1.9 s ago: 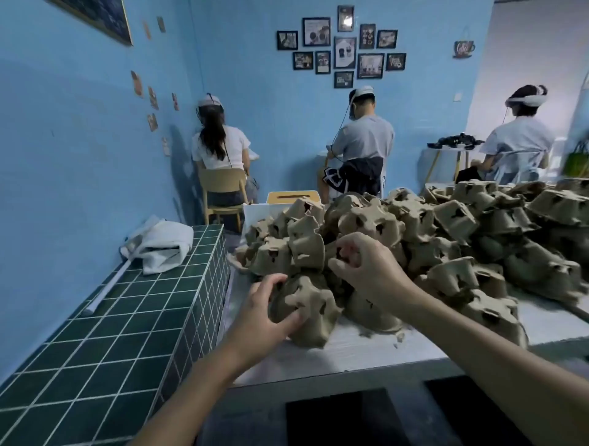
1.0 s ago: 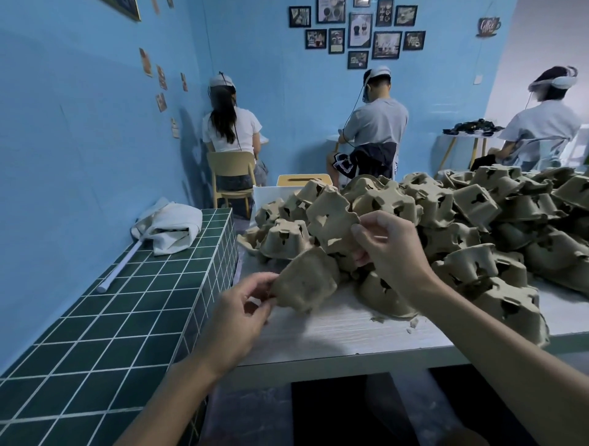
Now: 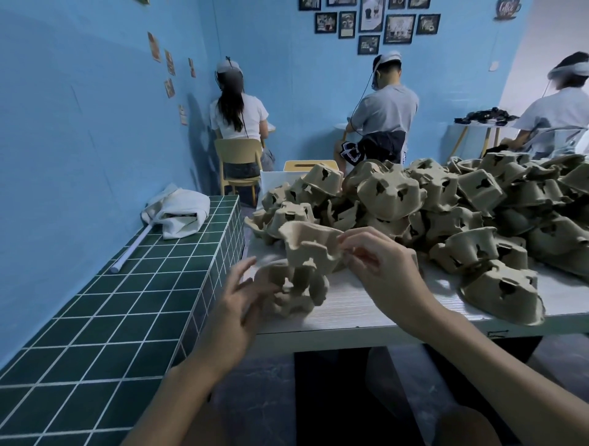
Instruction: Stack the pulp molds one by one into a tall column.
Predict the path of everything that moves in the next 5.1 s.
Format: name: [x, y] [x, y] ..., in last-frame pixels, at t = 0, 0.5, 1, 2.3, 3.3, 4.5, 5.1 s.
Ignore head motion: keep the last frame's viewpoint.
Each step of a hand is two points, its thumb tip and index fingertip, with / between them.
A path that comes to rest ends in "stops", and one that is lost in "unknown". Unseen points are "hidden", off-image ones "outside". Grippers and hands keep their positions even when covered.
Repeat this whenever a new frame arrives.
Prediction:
brown pulp mold: [293, 290] [292, 299] [309, 298] stops
brown pulp mold: [311, 246] [291, 277] [309, 276] [306, 273] hidden hidden hidden
brown pulp mold: [390, 195] [390, 195] [390, 195] [369, 178] [304, 266] [311, 271] [309, 273]
brown pulp mold: [391, 227] [391, 227] [391, 227] [391, 227] [391, 227] [377, 220] [327, 238]
left hand: [265, 298]/[277, 284] [286, 316]/[261, 258] [311, 308]/[300, 284] [311, 305]/[299, 277] [310, 305]/[271, 240] [305, 299]/[296, 266] [306, 301]/[292, 265]
right hand: [342, 259]/[337, 255] [327, 284]/[311, 273] [390, 269]/[396, 251] [394, 198]/[391, 194] [337, 263]/[332, 256] [388, 235]/[386, 224] [357, 243]/[352, 238]

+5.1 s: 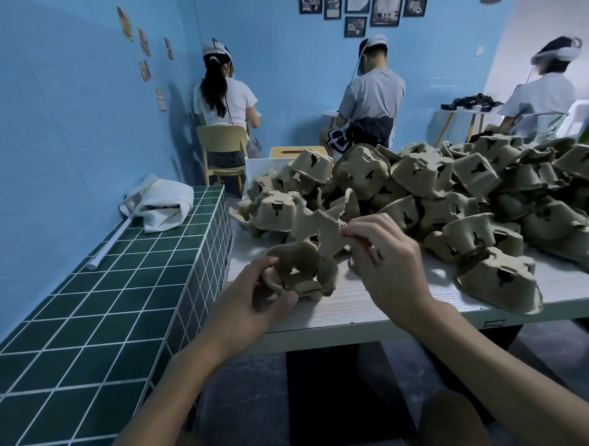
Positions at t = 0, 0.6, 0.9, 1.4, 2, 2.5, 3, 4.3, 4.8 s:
brown pulp mold: [302, 292] [299, 292] [300, 292] [302, 290] [302, 290] [301, 292] [290, 290] stops
brown pulp mold: [320, 230] [294, 261] [294, 264] [298, 261] [299, 260] hidden hidden hidden hidden
brown pulp mold: [342, 206] [342, 206] [342, 206] [342, 206] [335, 205] [294, 257] [281, 258] stops
brown pulp mold: [276, 211] [276, 211] [276, 211] [276, 211] [276, 211] [276, 211] [276, 211] [318, 229] [323, 226]
left hand: [297, 299]/[281, 259] [297, 301]/[270, 236] [289, 291]/[284, 258] [287, 289]/[280, 258] [286, 290]/[280, 256] [293, 291]/[249, 227] [278, 284]/[272, 261] [269, 279]/[267, 259] [270, 279]/[266, 260]
right hand: [351, 234]/[345, 229] [330, 264]/[327, 261] [322, 277]/[320, 277] [338, 244]/[335, 230] [354, 224]/[350, 202] [313, 269]/[303, 245] [301, 222]/[299, 210] [314, 235]/[307, 201] [323, 257]/[305, 200]

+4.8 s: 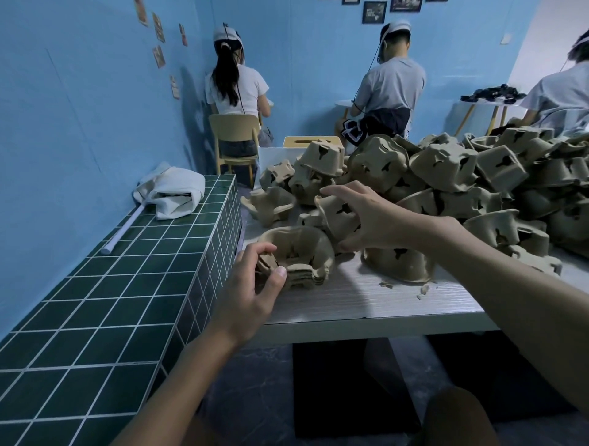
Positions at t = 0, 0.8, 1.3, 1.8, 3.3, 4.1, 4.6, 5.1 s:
brown pulp mold: [339, 217] [310, 217] [293, 245] [283, 247] [283, 246] [288, 247] [290, 247] hidden
brown pulp mold: [312, 221] hidden hidden [321, 229] [319, 231] [327, 224] [330, 191] [296, 237]
left hand: [283, 269]/[279, 250] [287, 266]/[272, 236] [292, 273]/[270, 227] [281, 268]/[263, 241] [277, 265]/[261, 237] [277, 266]/[264, 237] [279, 268]/[268, 236] [286, 267]/[260, 223]
right hand: [336, 249]/[320, 190] [319, 229]/[330, 190] [316, 251]/[312, 236] [323, 234]/[316, 206] [328, 212]/[329, 216] [348, 231]/[355, 237] [368, 204]/[360, 193] [333, 224]/[323, 224]

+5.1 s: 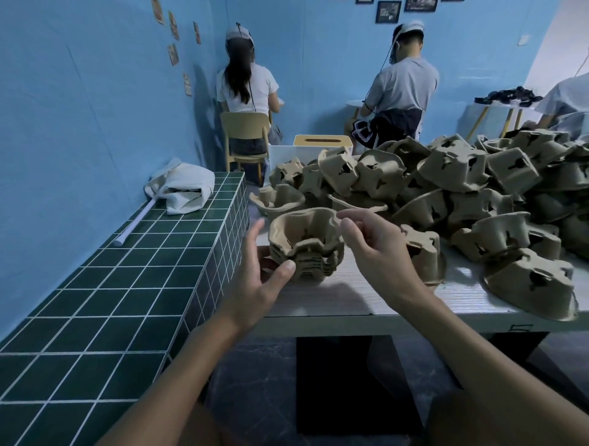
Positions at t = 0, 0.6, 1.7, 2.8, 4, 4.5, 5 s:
brown pulp mold: [308, 272] [322, 263] [322, 261] [325, 264] [333, 251] stops
brown pulp mold: [306, 233] [322, 233] [323, 231] [327, 233] hidden hidden hidden
brown pulp mold: [277, 200] [282, 199] [293, 209] [272, 188] [334, 224] stops
brown pulp mold: [338, 170] [338, 170] [338, 170] [338, 170] [341, 169] [342, 157] [342, 150]
left hand: [294, 262]/[270, 219] [274, 214]/[272, 201] [257, 221]/[279, 200] [250, 194]/[257, 187] [323, 167]/[321, 162] [320, 155]/[324, 152] [309, 158]/[313, 151]
right hand: [342, 221]/[332, 221] [327, 267]/[339, 252] [327, 266]/[338, 251] [332, 266]/[343, 246] [336, 264]/[351, 230] [335, 262]/[351, 228] [355, 224]/[367, 209]

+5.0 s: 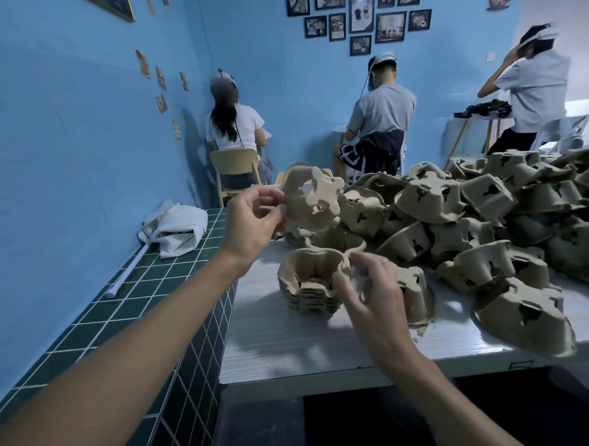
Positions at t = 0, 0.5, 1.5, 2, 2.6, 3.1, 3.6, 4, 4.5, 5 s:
brown pulp mold: [312, 304] [312, 304] [314, 308] [306, 306] [304, 307] [306, 307] [302, 312] [301, 312] [301, 305] [300, 302]
brown pulp mold: [311, 199] [320, 209] [309, 273] [301, 272] [298, 272] [296, 271] hidden hidden hidden hidden
brown pulp mold: [410, 294] [410, 294] [384, 301] [368, 271] [375, 286] [336, 251] [295, 269] [293, 276] [293, 271] [292, 267]
brown pulp mold: [363, 211] [363, 211] [363, 211] [363, 211] [363, 211] [363, 211] [363, 211] [363, 211] [354, 209] [342, 209]
left hand: [282, 207]/[284, 201] [285, 239]/[280, 223] [302, 296]/[290, 278] [294, 290]/[280, 277] [288, 292]/[279, 279] [299, 296]/[281, 274] [305, 295]/[268, 249] [293, 289]/[286, 272] [291, 285]/[284, 272] [290, 283]/[283, 271]
right hand: [332, 273]/[344, 253] [337, 235]/[337, 232] [383, 285]/[380, 262] [379, 295]/[384, 245] [402, 277]/[399, 261] [370, 249]/[367, 236] [328, 270]/[321, 256] [324, 279]/[320, 274] [355, 214]/[371, 195] [349, 221]/[373, 196]

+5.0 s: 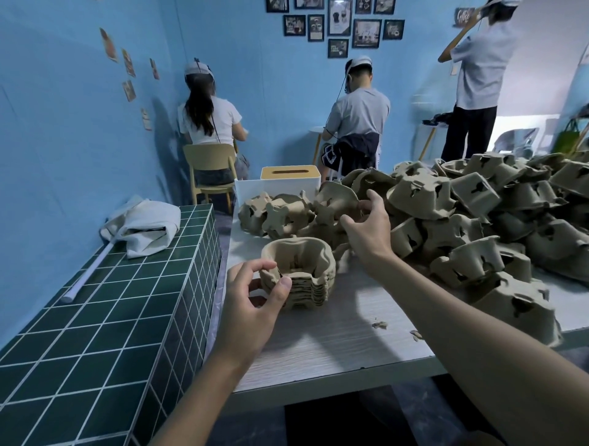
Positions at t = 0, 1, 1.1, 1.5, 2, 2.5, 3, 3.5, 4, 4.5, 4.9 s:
brown pulp mold: [302, 300] [302, 301] [302, 301] [301, 302] [297, 304] [279, 301] [276, 301] [286, 303] [282, 299] [276, 296] [278, 295]
brown pulp mold: [335, 204] [335, 236] [335, 234] [298, 226] [289, 261] [271, 263] [267, 262] hidden hidden hidden hidden
brown pulp mold: [327, 235] [327, 235] [327, 235] [327, 235] [327, 235] [325, 251] [330, 241] [270, 262] [260, 272] [257, 251] [265, 251]
brown pulp mold: [287, 215] [287, 215] [287, 215] [287, 215] [287, 215] [287, 215] [287, 215] [287, 215] [287, 215] [288, 216] [302, 217]
left hand: [289, 280]/[280, 267] [287, 280]/[278, 270] [286, 281]/[278, 269] [290, 282]/[263, 252] [283, 279]/[276, 267] [264, 274]/[252, 263] [260, 272]/[248, 263] [268, 278]/[242, 243] [270, 272]/[258, 264] [264, 270]/[251, 260] [265, 270]/[254, 259]
right hand: [343, 217]/[367, 191] [351, 237]/[340, 220] [355, 232]/[346, 218] [317, 232]/[312, 227] [316, 260]/[310, 257] [327, 249]/[318, 248] [332, 251]/[330, 258] [312, 253]/[296, 244] [315, 243]/[305, 241] [301, 242]/[293, 237] [316, 219]/[316, 200]

